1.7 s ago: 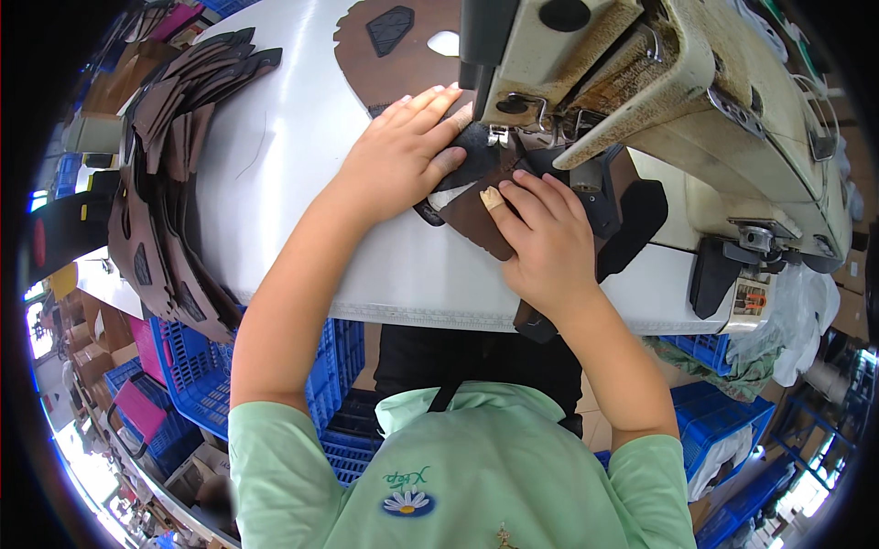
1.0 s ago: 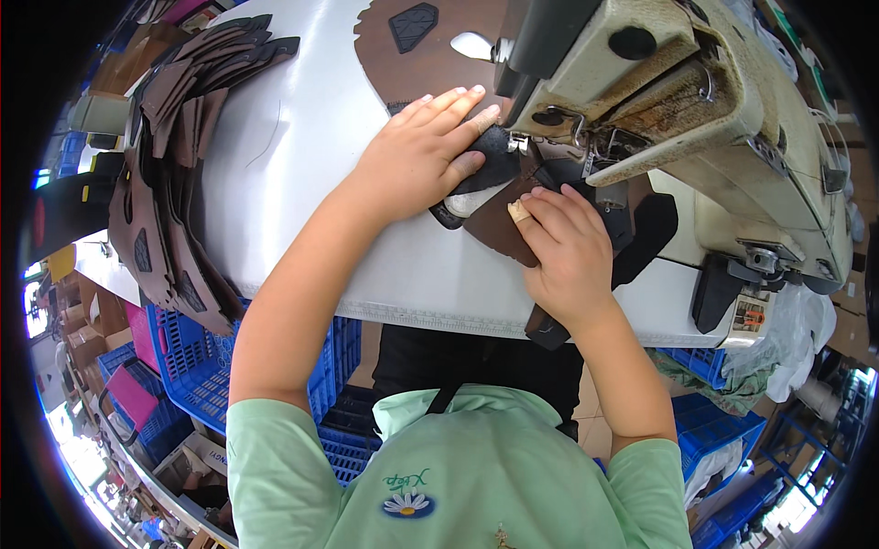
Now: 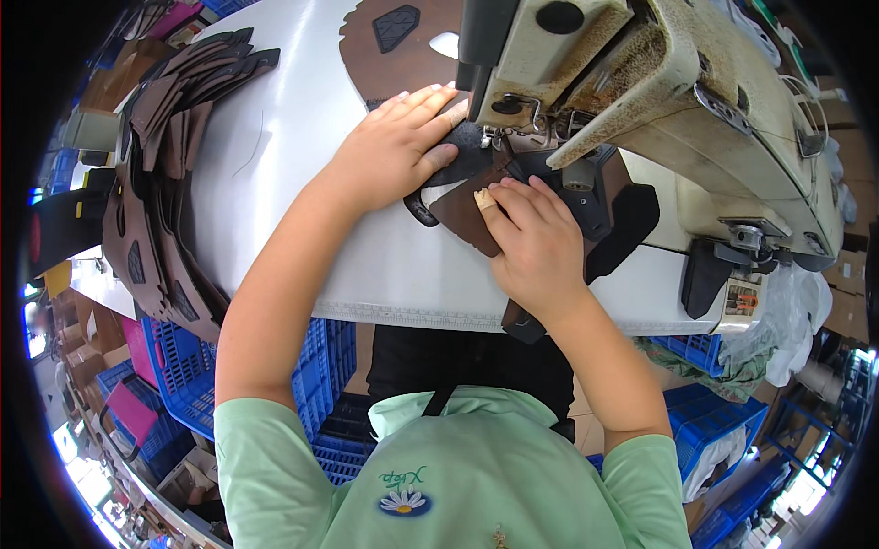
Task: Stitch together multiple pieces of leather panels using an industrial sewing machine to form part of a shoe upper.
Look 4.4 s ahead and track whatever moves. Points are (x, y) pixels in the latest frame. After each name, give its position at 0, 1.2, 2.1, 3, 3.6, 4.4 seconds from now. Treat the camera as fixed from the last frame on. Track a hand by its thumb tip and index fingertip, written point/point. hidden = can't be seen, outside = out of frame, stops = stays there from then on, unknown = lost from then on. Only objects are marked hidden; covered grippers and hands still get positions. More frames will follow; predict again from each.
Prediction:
brown leather shoe upper with black patches: (470, 148) (470, 141) (471, 138) (464, 140) (461, 148) (447, 140)
left hand: (449, 150)/(460, 107) (452, 136)/(462, 101) (455, 125)/(457, 95) (444, 124)/(449, 114) (426, 169)/(418, 116) (372, 101)/(424, 84)
right hand: (502, 232)/(491, 196) (500, 226)/(476, 205) (491, 215)/(468, 192) (481, 209)/(465, 181) (529, 216)/(515, 184) (505, 223)/(496, 178)

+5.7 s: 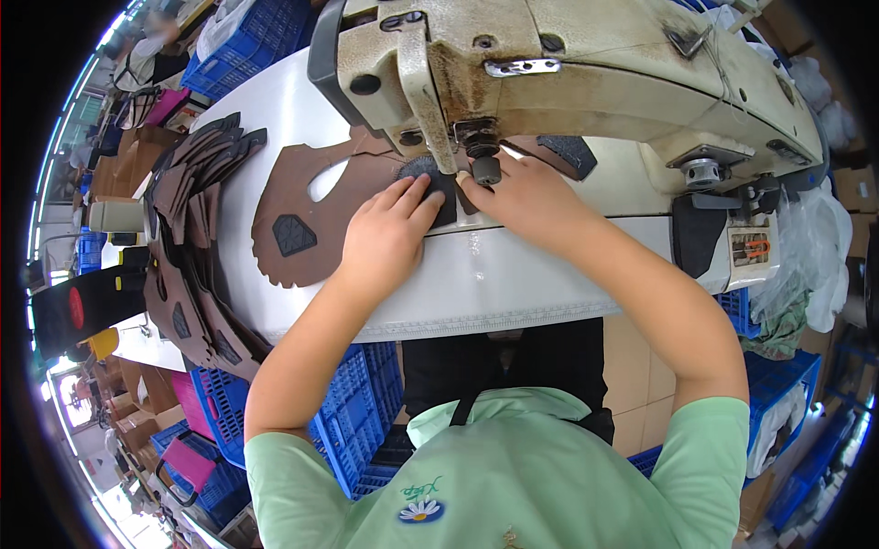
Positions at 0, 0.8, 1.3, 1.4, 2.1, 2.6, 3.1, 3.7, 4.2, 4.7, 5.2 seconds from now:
brown leather shoe upper with black patches: (434, 173) (428, 169) (428, 167) (429, 167) (430, 167) (430, 163) (420, 164) (406, 161) (402, 159) (384, 154) (379, 149)
left hand: (408, 229)/(436, 190) (401, 213)/(430, 187) (400, 209)/(428, 185) (402, 208)/(429, 186) (405, 206)/(430, 183) (414, 198)/(429, 169) (406, 217)/(423, 197) (418, 203)/(428, 181) (428, 190)/(422, 188) (428, 182)/(420, 181) (424, 178)/(422, 173)
right hand: (491, 199)/(483, 186) (499, 199)/(479, 186) (501, 199)/(478, 186) (500, 199)/(478, 187) (493, 203)/(479, 190) (486, 195)/(485, 189) (487, 195)/(482, 185) (489, 183)/(484, 173) (486, 181)/(483, 172) stops

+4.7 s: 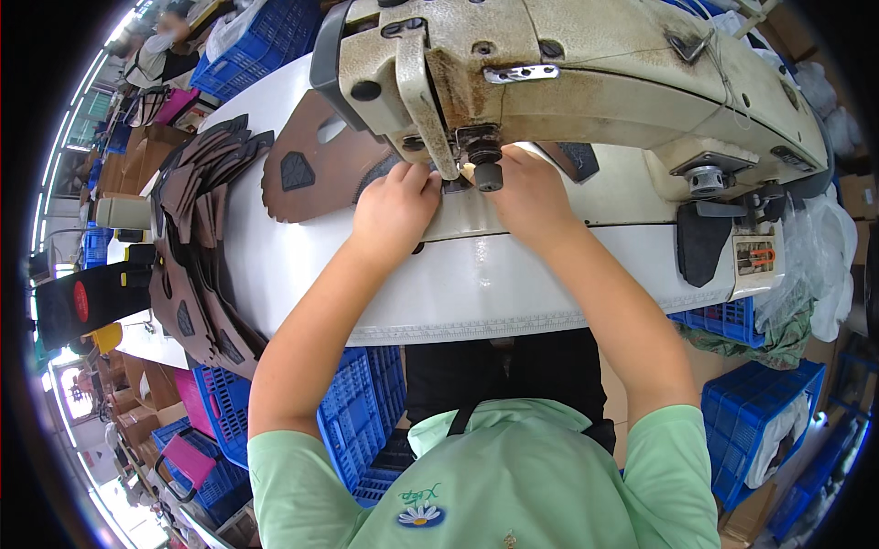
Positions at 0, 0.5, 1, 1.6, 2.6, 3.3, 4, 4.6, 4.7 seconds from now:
brown leather shoe upper with black patches: (390, 159) (385, 154) (383, 152) (383, 151) (382, 153) (367, 147) (378, 144) (364, 156) (361, 155)
left hand: (433, 188)/(425, 187) (429, 184)/(428, 179) (430, 177)/(435, 169) (435, 177)/(432, 174) (428, 182)/(428, 177) (413, 182)/(432, 163) (420, 177)/(436, 159) (407, 176)/(413, 163) (407, 176)/(408, 167)
right hand: (487, 185)/(485, 176) (487, 183)/(484, 174) (491, 179)/(485, 171) (490, 176)/(489, 174) (491, 174)/(485, 169) (567, 219)/(552, 200) (821, 141)/(813, 145) (750, 263)/(750, 248) (749, 262)/(750, 250)

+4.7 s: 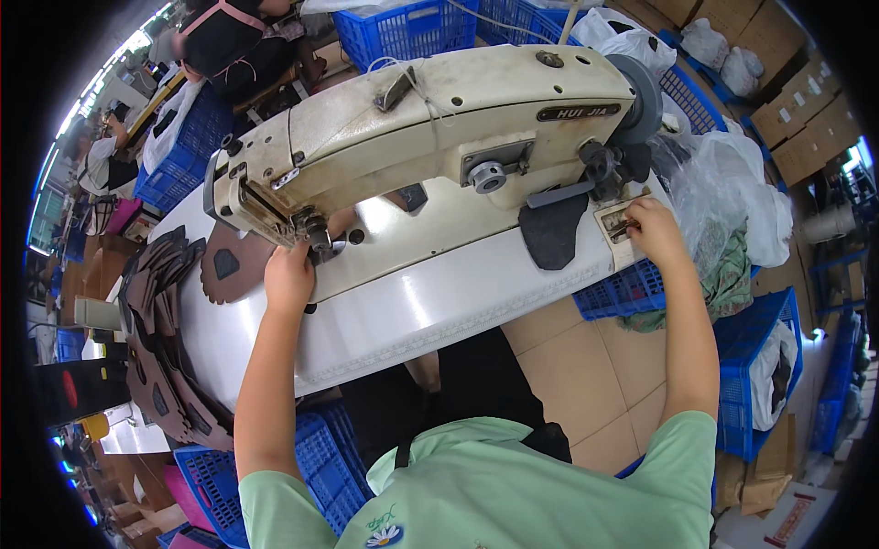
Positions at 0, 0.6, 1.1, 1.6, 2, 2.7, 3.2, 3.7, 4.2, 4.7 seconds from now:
brown leather shoe upper with black patches: (266, 248) (276, 264) (279, 267) (280, 269) (249, 284) (244, 287) (240, 279) (242, 287) (238, 281) (236, 281)
orange thread snips: (625, 224) (501, 301) (262, 289) (310, 288) (319, 295) (312, 266) (342, 324) (625, 225) stops
left hand: (303, 258)/(302, 250) (323, 268)/(314, 251) (343, 258)/(332, 250) (334, 260)/(324, 242) (291, 278)/(282, 265) (291, 283)/(283, 272) (287, 286)/(279, 269) (278, 288)/(270, 272) (273, 292)/(266, 276) unknown
right hand: (634, 229)/(630, 217) (515, 272)/(498, 270) (264, 286)/(285, 221) (317, 269)/(312, 256) (327, 303)/(323, 273) (324, 269)/(320, 251) (364, 337)/(351, 305) (626, 235)/(623, 213) (639, 167)/(646, 148) (617, 158)/(635, 130)

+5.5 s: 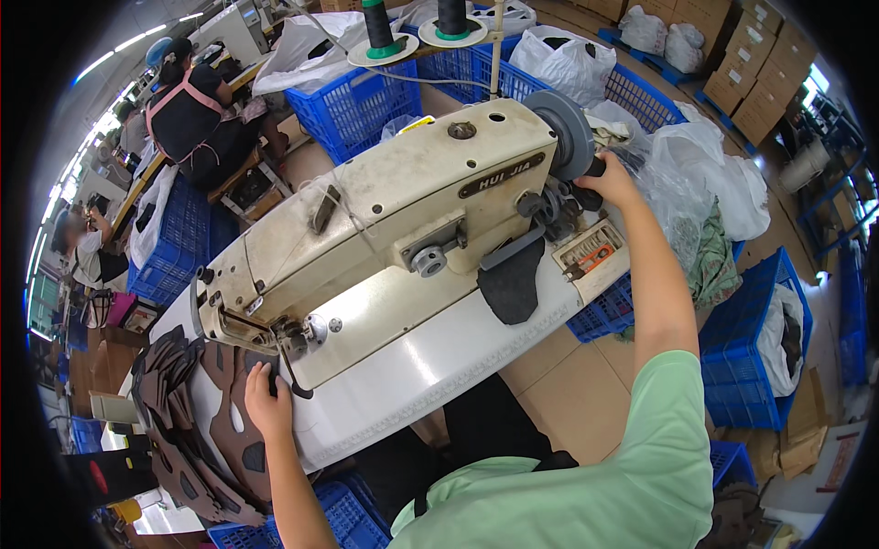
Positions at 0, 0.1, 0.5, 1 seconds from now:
brown leather shoe upper with black patches: (236, 373) (241, 374) (228, 371) (169, 403)
small black fabric panel: (595, 167) (605, 161) (639, 238) (270, 421)
left hand: (276, 380)/(266, 366) (277, 379)/(267, 366) (251, 363)/(247, 355) (195, 439)/(190, 424)
right hand: (576, 183)/(596, 159) (583, 176)/(607, 153) (642, 235)/(651, 222) (315, 439)/(291, 415)

